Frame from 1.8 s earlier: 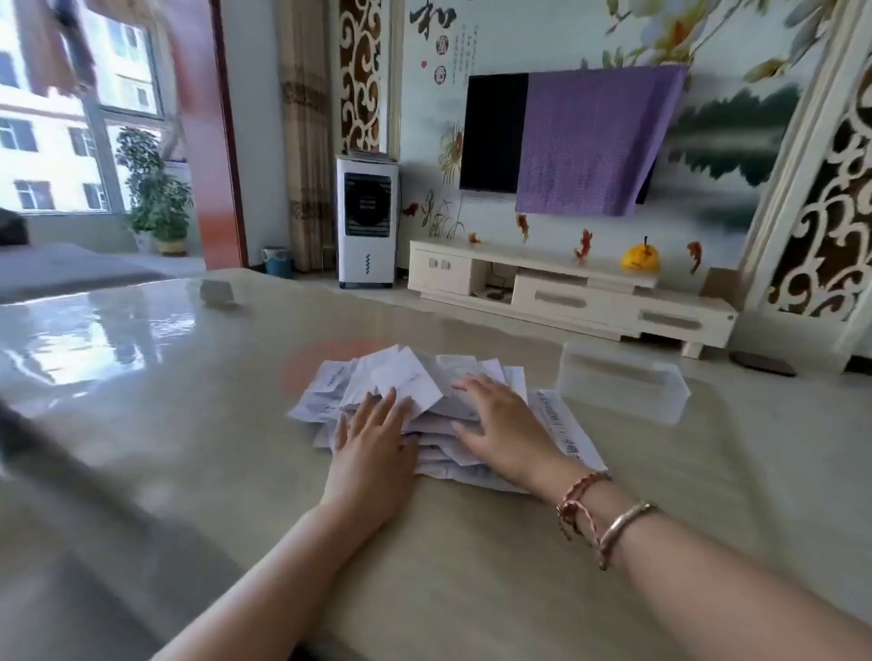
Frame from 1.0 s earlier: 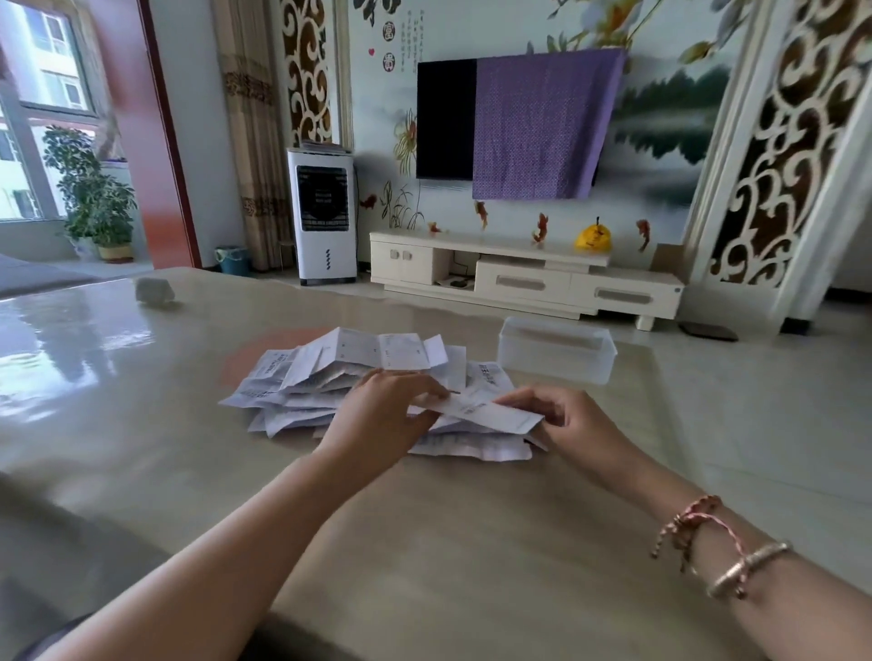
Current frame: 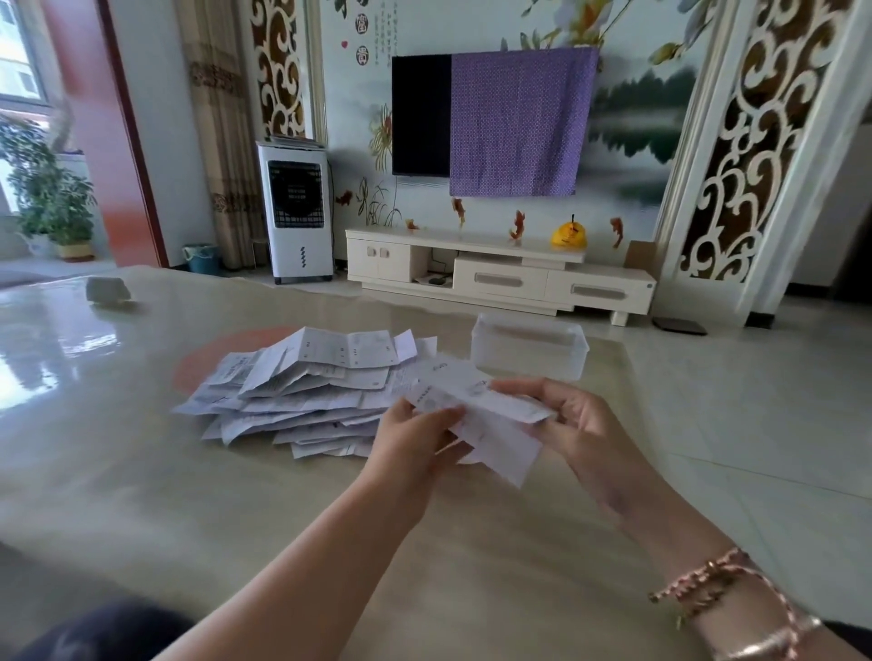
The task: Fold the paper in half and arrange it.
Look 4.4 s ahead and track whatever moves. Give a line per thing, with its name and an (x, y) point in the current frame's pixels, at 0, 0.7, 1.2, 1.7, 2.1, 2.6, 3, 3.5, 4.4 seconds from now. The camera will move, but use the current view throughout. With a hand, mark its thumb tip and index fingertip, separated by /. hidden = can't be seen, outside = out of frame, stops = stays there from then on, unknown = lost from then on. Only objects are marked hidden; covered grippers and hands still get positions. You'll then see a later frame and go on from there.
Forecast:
white vivo quick-start booklet: (477, 413) (470, 382) (198, 389) (171, 421) (147, 427) stops
white instruction sheet: (331, 352) (331, 352) (331, 352) (304, 357) (291, 326) (470, 382) (505, 396) (496, 389) (525, 485)
left hand: (462, 413)/(459, 388) (439, 356)/(425, 349) (152, 398)/(171, 365) (122, 417)/(122, 408) (236, 334)/(214, 317) (452, 351)/(416, 289) (478, 376)/(487, 370) (462, 399)/(483, 390) (495, 472)/(483, 477)
right hand: (510, 417)/(488, 388) (493, 399)/(495, 392) (332, 353)/(327, 339) (265, 373)/(254, 368) (281, 301)/(277, 296) (462, 322)/(441, 337) (509, 376)/(510, 347) (503, 419)/(504, 383) (549, 453)/(569, 488)

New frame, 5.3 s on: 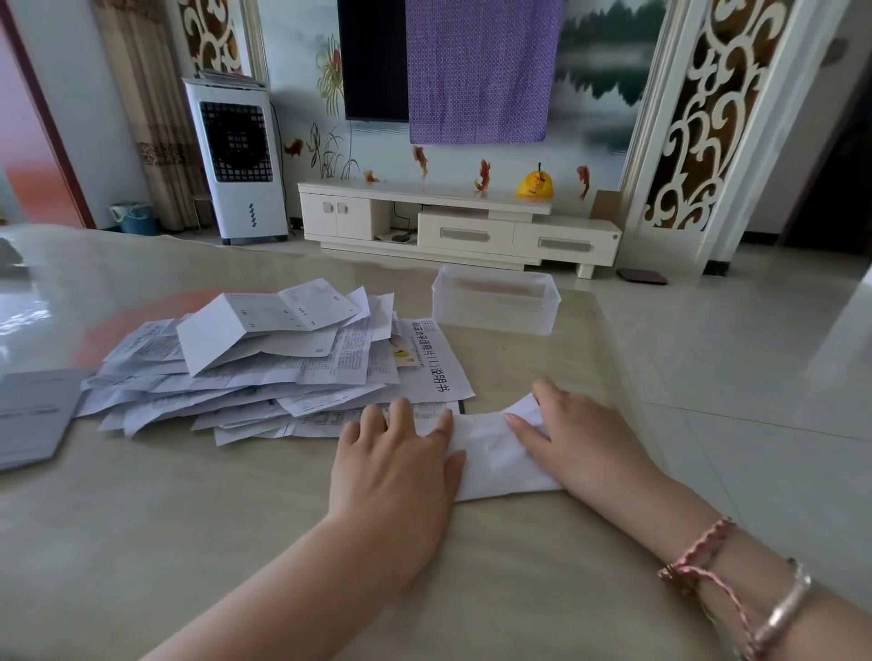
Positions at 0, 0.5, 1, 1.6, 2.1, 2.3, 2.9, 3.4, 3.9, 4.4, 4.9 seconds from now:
white instruction sheet: (493, 454) (495, 452) (497, 451) (483, 425) (477, 433) (479, 433) (497, 433) (486, 445) (472, 444) (464, 450) (460, 449)
left hand: (462, 433)/(454, 382) (475, 444)/(456, 381) (520, 500)/(488, 427) (440, 410)/(410, 437) (438, 404)/(425, 396) (435, 406)/(422, 405) (473, 421)/(460, 406) (466, 433)/(458, 424) (446, 441)/(438, 426) (432, 434)/(419, 413) (455, 432)/(440, 409)
right hand: (506, 403)/(542, 411) (514, 455)/(498, 402) (531, 487)/(501, 444) (514, 399)/(549, 434) (501, 404)/(545, 423) (503, 403)/(547, 423) (504, 446)/(489, 424) (520, 449)/(505, 450) (455, 424)/(466, 422) (441, 434)/(439, 391) (445, 430)/(440, 379)

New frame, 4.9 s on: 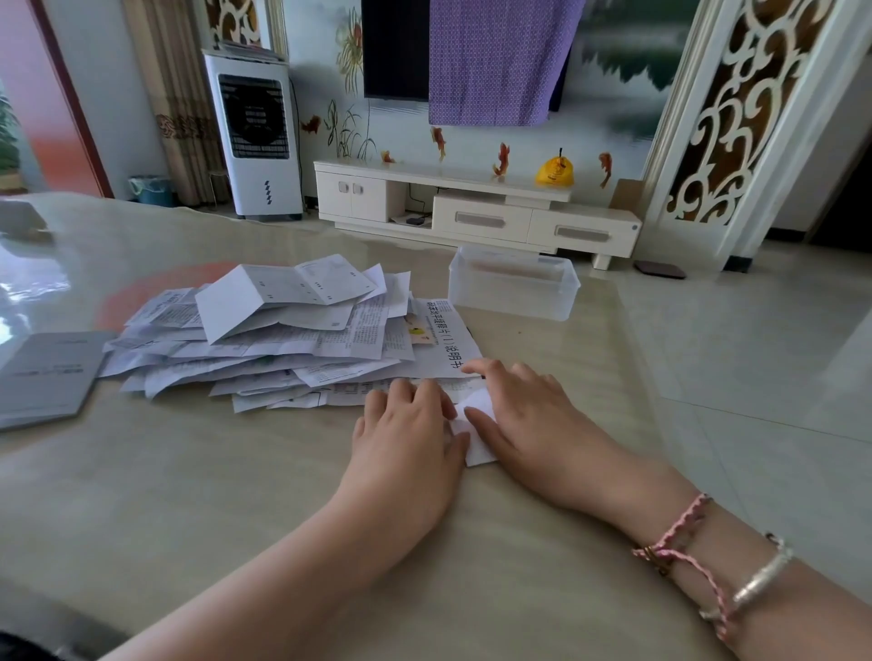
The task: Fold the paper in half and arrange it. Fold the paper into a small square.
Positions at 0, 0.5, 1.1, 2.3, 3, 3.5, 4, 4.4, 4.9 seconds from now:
white instruction sheet: (473, 427) (479, 431) (508, 322) (497, 333) stops
white vivo quick-start booklet: (279, 293) (279, 293) (279, 293) (210, 300) (222, 305) (64, 362) (75, 373) (56, 374) (56, 374)
small printed leaflet: hidden hidden hidden hidden hidden (193, 288) (179, 313) (206, 288) (461, 336)
left hand: (469, 409)/(455, 386) (479, 432)/(456, 391) (401, 353)/(417, 337) (158, 344)/(179, 324) (180, 262)/(223, 285) (12, 361)/outside (4, 354)/outside (208, 330)/(196, 264) (427, 374)/(444, 331)
right hand: (460, 406)/(456, 357) (488, 445)/(466, 417) (538, 335)/(513, 317) (267, 288)/(254, 286) (295, 328)/(231, 309) (149, 337)/(104, 349) (211, 311)/(192, 313) (255, 286)/(235, 275) (454, 380)/(445, 381)

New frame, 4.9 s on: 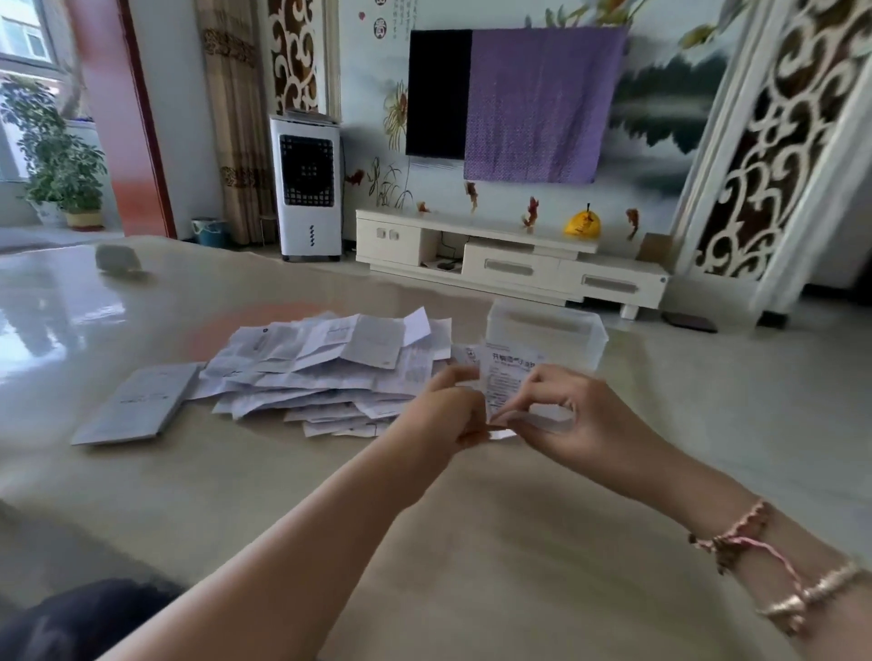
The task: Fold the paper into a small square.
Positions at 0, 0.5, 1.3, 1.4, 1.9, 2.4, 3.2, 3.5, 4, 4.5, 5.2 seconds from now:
small printed leaflet: (507, 383) (552, 434) (549, 453) (548, 453) (558, 446) (554, 453) (562, 455) (561, 456) (553, 451) (554, 432) (541, 438)
left hand: (475, 414)/(489, 377) (500, 439)/(501, 429) (538, 468)/(526, 436) (540, 468)/(528, 434) (539, 424)/(536, 433) (529, 427)/(507, 429) (530, 430)/(505, 416) (528, 430)/(513, 425) (499, 435)/(514, 428) (544, 433)/(528, 404) (527, 421)/(524, 429)
right hand: (501, 421)/(493, 421) (554, 435)/(552, 420) (544, 470)/(546, 448) (550, 468)/(551, 453) (576, 437)/(574, 450) (575, 438)/(586, 449) (597, 455)/(617, 428) (583, 461)/(569, 450) (589, 460)/(571, 460) (541, 439)/(542, 445) (542, 418)/(549, 419)

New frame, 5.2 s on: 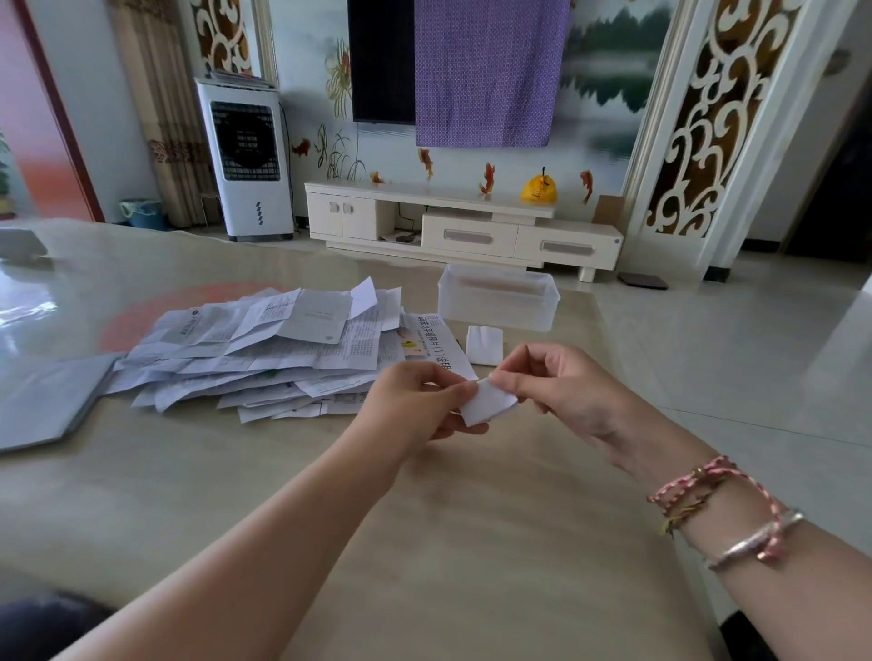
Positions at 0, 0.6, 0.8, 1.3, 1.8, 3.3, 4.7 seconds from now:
small printed leaflet: (486, 401) (527, 351) (517, 354) (511, 346) stops
printed leaflet with blue dot: (193, 326) (193, 326) (193, 326) (193, 326) (193, 326) (455, 373) (472, 439)
left hand: (473, 385)/(471, 394) (428, 369)/(435, 361) (413, 364)/(423, 355) (377, 355)/(394, 348) (213, 347)/(230, 351) (441, 358)/(452, 351) (447, 423)/(457, 392)
right hand: (489, 380)/(495, 381) (544, 346)/(547, 344) (534, 352)/(538, 354) (515, 329)/(523, 342) (327, 336)/(331, 334) (469, 355)/(469, 350) (508, 421)/(464, 417)

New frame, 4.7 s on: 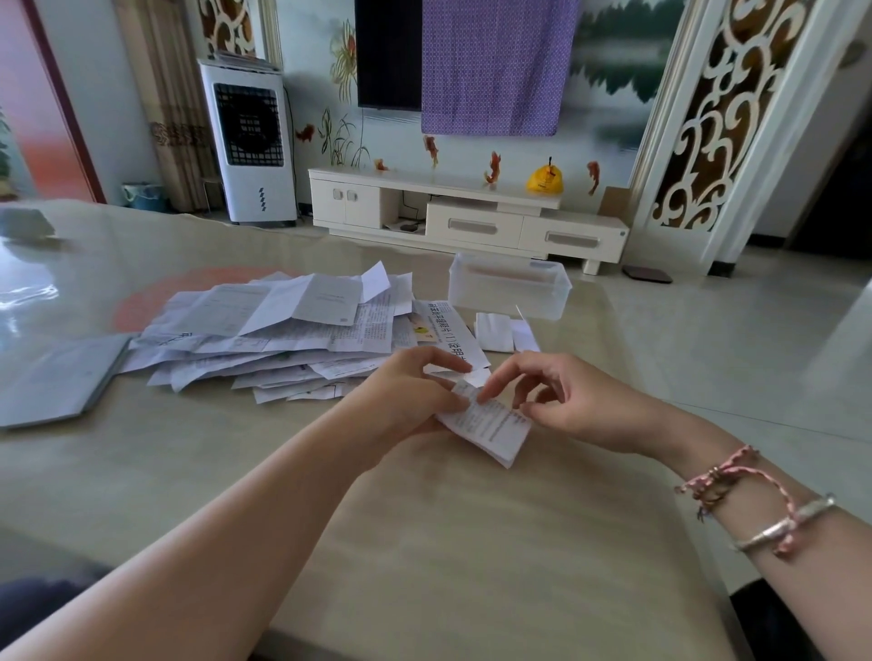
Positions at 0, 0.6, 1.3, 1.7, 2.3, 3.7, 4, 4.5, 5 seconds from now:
printed leaflet with blue dot: (486, 423) (465, 425) (478, 393) (484, 379) (545, 336) (522, 319) stops
grey-white booklet with QR code: (272, 304) (272, 304) (272, 304) (272, 304) (272, 304) (194, 303) (173, 292) (213, 287) (136, 327)
left hand: (463, 406)/(472, 376) (464, 380)/(467, 387) (478, 385)/(470, 373) (479, 380)/(471, 381) (432, 359)/(446, 358) (160, 332)/(193, 328) (153, 287)/(152, 310) (223, 270)/(241, 286) (148, 338)/(102, 265)
right hand: (523, 406)/(480, 400) (468, 408)/(487, 423) (488, 387)/(486, 371) (496, 368)/(504, 368) (559, 341)/(569, 353) (271, 330)/(262, 296) (306, 280)/(271, 283) (332, 300)/(249, 247) (220, 319)/(207, 322)

